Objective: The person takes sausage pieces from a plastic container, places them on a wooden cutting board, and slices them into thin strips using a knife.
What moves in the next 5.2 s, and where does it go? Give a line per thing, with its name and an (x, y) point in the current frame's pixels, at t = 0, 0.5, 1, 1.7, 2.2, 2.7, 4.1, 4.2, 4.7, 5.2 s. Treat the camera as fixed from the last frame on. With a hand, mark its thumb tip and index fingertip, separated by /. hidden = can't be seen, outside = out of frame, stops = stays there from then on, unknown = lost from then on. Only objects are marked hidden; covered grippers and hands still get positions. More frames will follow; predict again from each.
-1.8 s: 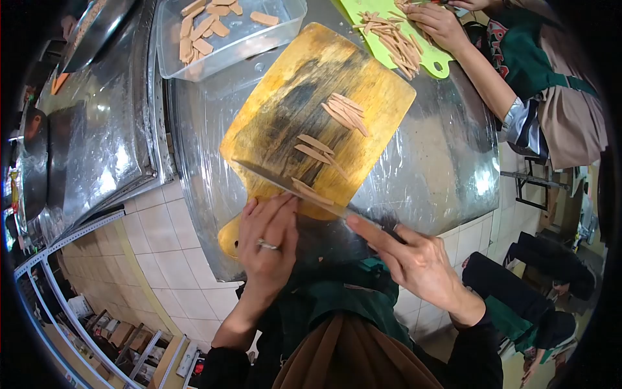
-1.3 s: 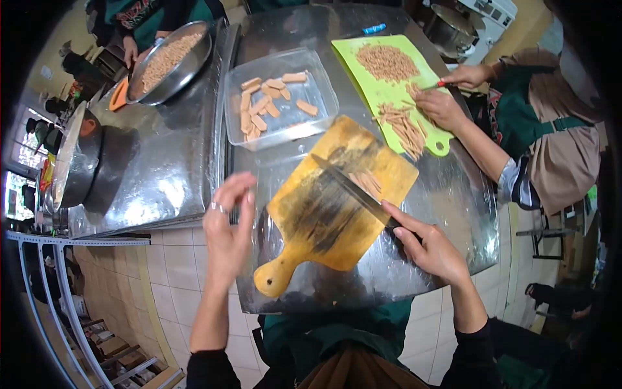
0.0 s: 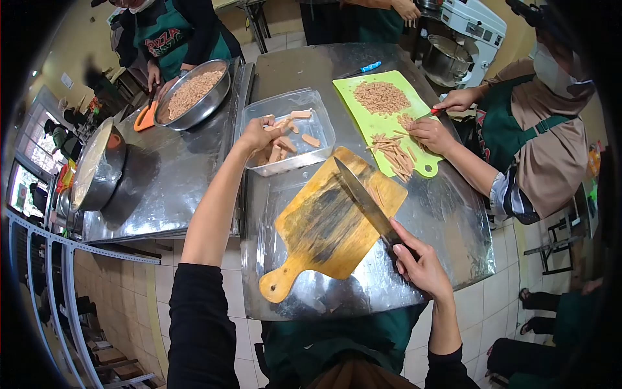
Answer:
large kitchen knife: (373, 214) (382, 214) (383, 225) (365, 232) (350, 251) (365, 235) (360, 238) (363, 240) (373, 264) (387, 216)
flat sausage slice: hidden hidden hidden (312, 249) (307, 247) (340, 249) hidden hidden hidden (342, 247)
flat sausage slice: hidden hidden hidden (293, 233) hidden hidden hidden hidden hidden (310, 246)
flat sausage slice: hidden hidden (328, 198) (304, 198) stops
left hand: (284, 131)/(277, 130) (315, 178)/(309, 177) (319, 203)/(314, 200) (304, 243)/(303, 242) (292, 244)/(293, 241) (333, 241)/(332, 230) (350, 254)/(350, 236) (352, 242)/(351, 227) (333, 250)/(337, 239) (336, 266)/(342, 250)
right hand: (395, 249)/(390, 221) (402, 255)/(399, 227) (402, 265)/(399, 236) (387, 269)/(382, 242) (387, 276)/(375, 259) (393, 266)/(382, 241) (392, 274)/(378, 244) (393, 273)/(379, 243) (412, 298)/(403, 277) (416, 246)/(408, 227)

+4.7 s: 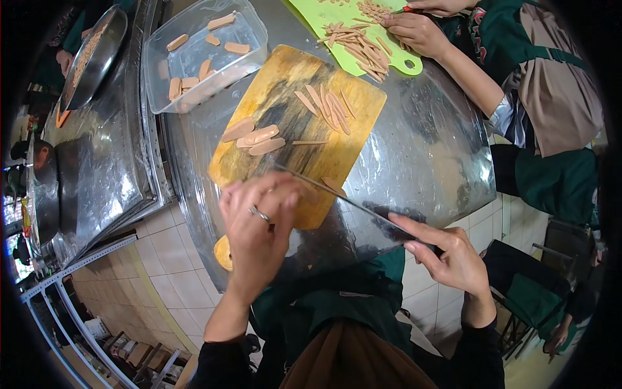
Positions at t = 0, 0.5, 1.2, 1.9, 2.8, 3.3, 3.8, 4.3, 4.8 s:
large kitchen knife: (352, 203) (363, 134) (332, 207) (319, 202) (326, 208) (314, 184) (319, 203) (293, 171) (323, 203)
left hand: (291, 199)/(294, 184) (302, 214)/(305, 192) (299, 215)/(302, 196) (297, 215)/(303, 199) (297, 215)/(303, 194) (295, 214)/(299, 195) (295, 216)/(299, 200) (295, 212)/(297, 195) (244, 209)/(237, 193)
right hand: (410, 247)/(396, 220) (410, 177)/(395, 149) (389, 263)/(368, 225) (389, 251)/(360, 207) (385, 261)/(366, 227) (365, 232)/(345, 193) (368, 252)/(351, 217) (348, 218)/(323, 179) (378, 247)/(358, 221)

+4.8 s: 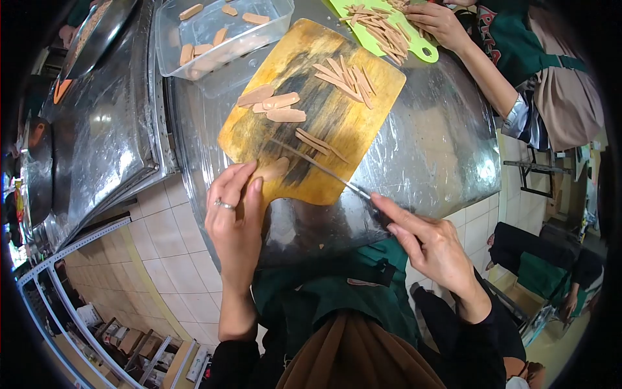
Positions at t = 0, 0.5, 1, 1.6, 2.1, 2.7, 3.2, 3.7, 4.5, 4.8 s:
large kitchen knife: (342, 181) (350, 173) (342, 161) (338, 183) (325, 179) (334, 182) (313, 167) (325, 175) (311, 146) (331, 175)
flat sausage slice: (273, 169) (307, 162) (309, 161) (309, 161) (308, 163) (308, 161) (304, 161) (303, 161) (306, 163) (308, 164)
left hand: (258, 182)/(251, 165) (299, 193)/(291, 167) (305, 197)/(306, 171) (298, 192)/(309, 165) (297, 193)/(309, 167) (297, 192)/(309, 164) (297, 194)/(307, 166) (296, 191)/(306, 165) (297, 189)/(305, 168) (291, 187)/(291, 177)
right hand: (397, 230)/(380, 201) (389, 221)/(375, 185) (392, 219)/(376, 183) (389, 239)/(375, 198) (388, 234)/(366, 197) (389, 238)/(372, 202) (369, 218)/(351, 176) (379, 232)/(361, 189) (364, 200)/(341, 156) (382, 225)/(363, 187)

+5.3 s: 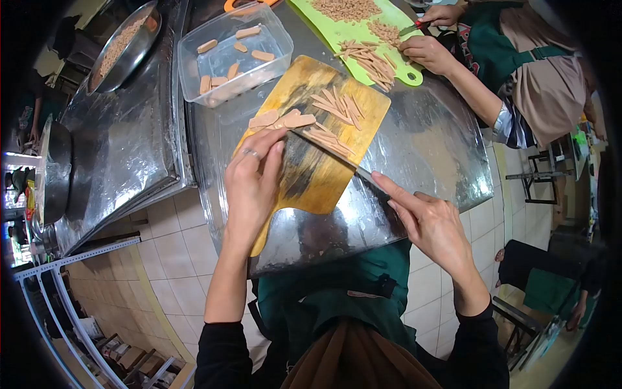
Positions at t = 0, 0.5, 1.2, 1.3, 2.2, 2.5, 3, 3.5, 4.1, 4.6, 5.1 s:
large kitchen knife: (352, 165) (367, 152) (367, 165) (357, 173) (334, 205) (326, 200) (321, 194) (326, 201) (317, 169) (324, 198) (326, 196)
flat sausage slice: (300, 121) (308, 151) (317, 190) (316, 192) stops
left hand: (277, 145)/(280, 131) (303, 111)/(304, 93) (307, 196)/(313, 186) (303, 203)/(309, 189) (309, 213)/(313, 195) (310, 214)/(314, 194) (309, 213)/(310, 196) (305, 216)/(311, 196) (304, 217)/(309, 199) (305, 218)/(310, 199) (288, 216)/(287, 208)
right hand: (397, 208)/(380, 176) (403, 195)/(392, 164) (400, 209)/(390, 178) (392, 217)/(381, 186) (384, 254)/(366, 216) (371, 243)/(355, 204) (372, 243)/(354, 209) (377, 244)/(356, 208) (362, 212)/(345, 175) (370, 245)/(353, 206) (376, 244)/(361, 208)

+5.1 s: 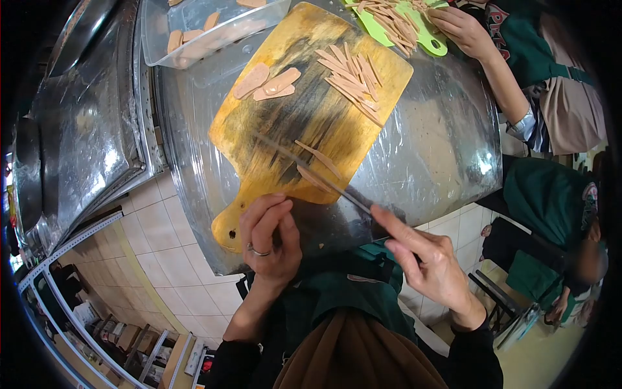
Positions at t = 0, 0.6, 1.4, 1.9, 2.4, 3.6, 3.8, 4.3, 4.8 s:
large kitchen knife: (332, 185) (378, 96) (401, 128) (377, 146) (363, 180) (355, 194) (336, 196) (331, 203) (308, 187)
flat sausage slice: (280, 82) (280, 82) (292, 105) (300, 120) (304, 93) stops
flat sausage slice: (280, 91) (280, 91) hidden hidden (273, 169) (298, 179) stops
left hand: (284, 209)/(283, 201) (270, 197)/(265, 180) (302, 112)/(289, 103) (309, 125)/(295, 104) (284, 182)/(270, 174) (290, 203)/(290, 177) (291, 206)/(296, 179) stops
right hand: (389, 245)/(377, 206) (421, 156)/(413, 118) (432, 191)/(429, 150) (416, 205)/(411, 166) (414, 217)/(400, 187) (399, 244)/(389, 211) (392, 253)/(377, 219) (390, 266)/(372, 229) (376, 245)/(349, 202)

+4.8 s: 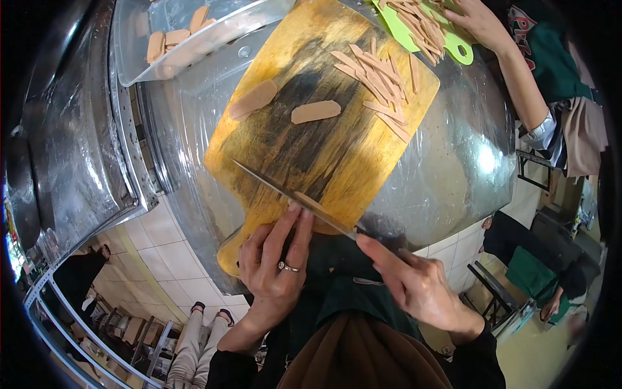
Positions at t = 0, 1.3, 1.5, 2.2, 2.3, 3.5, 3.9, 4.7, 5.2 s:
large kitchen knife: (319, 212) (302, 187) (316, 210) (297, 203) (296, 186) (367, 206) (385, 184) (380, 185) (348, 214)
flat sausage slice: (316, 112) (316, 112) (316, 112) (316, 112) (316, 112) (316, 112) (323, 103) (325, 200) (313, 197)
left hand: (297, 231)/(306, 212) (297, 229)/(304, 212) (298, 230)/(303, 213) (297, 231)/(303, 214) (299, 230)/(302, 213) (302, 110)/(282, 100) (329, 109)/(313, 91) (311, 220)/(328, 204) (307, 231)/(312, 209)
right hand: (387, 271)/(364, 234) (370, 250)/(348, 211) (379, 269)/(361, 236) (364, 254)/(340, 221) (359, 237)/(336, 199) (411, 243)/(396, 214) (423, 227)/(413, 194) (418, 230)/(410, 198) (402, 263)/(389, 236)

